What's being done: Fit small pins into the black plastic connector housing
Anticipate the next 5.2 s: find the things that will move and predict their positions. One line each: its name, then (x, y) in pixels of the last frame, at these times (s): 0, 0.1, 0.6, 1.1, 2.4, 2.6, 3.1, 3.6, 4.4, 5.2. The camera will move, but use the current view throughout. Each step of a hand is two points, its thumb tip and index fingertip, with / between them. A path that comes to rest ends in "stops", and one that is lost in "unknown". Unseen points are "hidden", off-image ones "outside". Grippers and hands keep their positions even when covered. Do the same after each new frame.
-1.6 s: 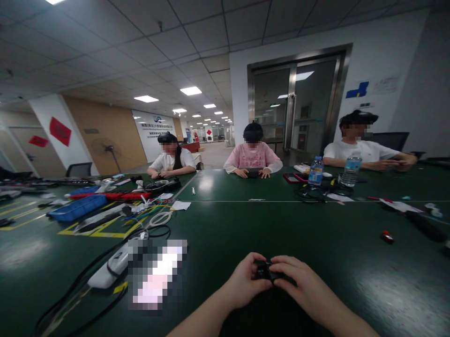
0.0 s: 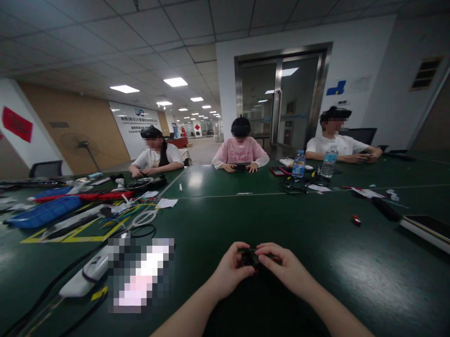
right hand: (259, 255)/(254, 256) (262, 251)/(255, 250) (265, 266)/(257, 247) (264, 267)/(257, 249) (260, 269)/(254, 260) stops

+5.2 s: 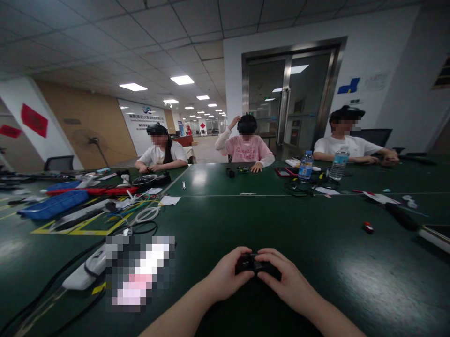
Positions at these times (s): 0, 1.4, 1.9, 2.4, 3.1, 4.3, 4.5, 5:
small metal pin insert: (257, 261) (256, 259) (263, 252) (272, 248) (282, 239) (277, 242) (270, 247) (255, 259)
right hand: (262, 272)/(254, 262) (262, 269)/(255, 260) (269, 261)/(263, 251) (274, 254)/(270, 243) (284, 243)/(282, 234) (280, 245)/(277, 237) (273, 251)/(269, 242) (262, 273)/(254, 264)

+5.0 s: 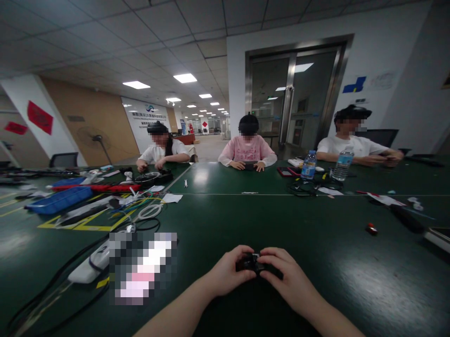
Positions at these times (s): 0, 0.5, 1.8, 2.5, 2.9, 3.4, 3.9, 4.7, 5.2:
small metal pin insert: (257, 258) (258, 261) (257, 259) (258, 259) (257, 259) (258, 257) (258, 259) (263, 256) (266, 255)
right hand: (264, 273)/(256, 263) (265, 276)/(256, 256) (265, 269)/(258, 260) (266, 268)/(258, 256) (265, 269)/(258, 257) (265, 267)/(259, 254) (264, 272)/(257, 254) (262, 275)/(256, 266) (270, 261)/(264, 251)

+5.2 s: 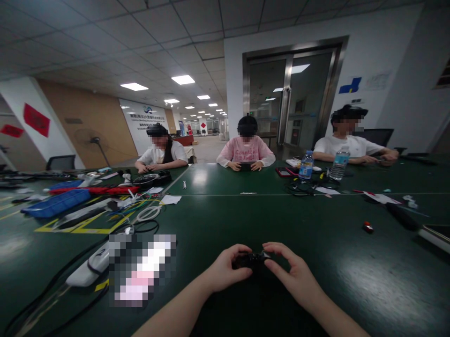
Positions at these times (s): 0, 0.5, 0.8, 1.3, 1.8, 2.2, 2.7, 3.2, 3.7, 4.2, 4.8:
small metal pin insert: (264, 255) (282, 242) (290, 238) (296, 236) (294, 238) (291, 238) (280, 242) (257, 258) (255, 261) (255, 259) (254, 256)
right hand: (267, 260)/(262, 251) (285, 245)/(282, 236) (295, 239)/(292, 232) (301, 236)/(298, 230) (300, 236)/(295, 231) (296, 237)/(292, 231) (281, 245)/(280, 235) (261, 266)/(255, 258) (261, 274)/(253, 264) (260, 274)/(253, 263) (262, 273)/(252, 260)

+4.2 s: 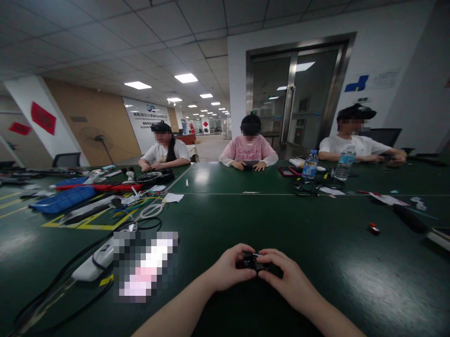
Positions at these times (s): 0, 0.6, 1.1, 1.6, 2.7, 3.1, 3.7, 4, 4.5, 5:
black plastic connector housing: (251, 261) (249, 257) (251, 255) (249, 254) (252, 260) (249, 255) (251, 256) (251, 255) (252, 249) (250, 254)
small metal pin insert: (257, 258) (256, 255) (258, 254) (257, 254) (257, 255) (257, 256) (258, 256) (258, 256) (257, 249) (258, 254)
left hand: (255, 277)/(255, 254) (255, 271)/(253, 252) (252, 269)/(251, 246) (252, 266)/(251, 246) (253, 265)/(256, 256) (252, 267)/(253, 246) (252, 268)/(252, 244) (252, 270)/(251, 241) (255, 262)/(253, 243) (256, 268)/(252, 248)
right hand: (262, 273)/(255, 262) (264, 272)/(255, 259) (267, 264)/(262, 246) (267, 263)/(261, 253) (267, 264)/(257, 253) (266, 264)/(256, 254) (267, 266)/(258, 252) (265, 266)/(260, 247) (262, 258)/(258, 242) (265, 261)/(260, 245)

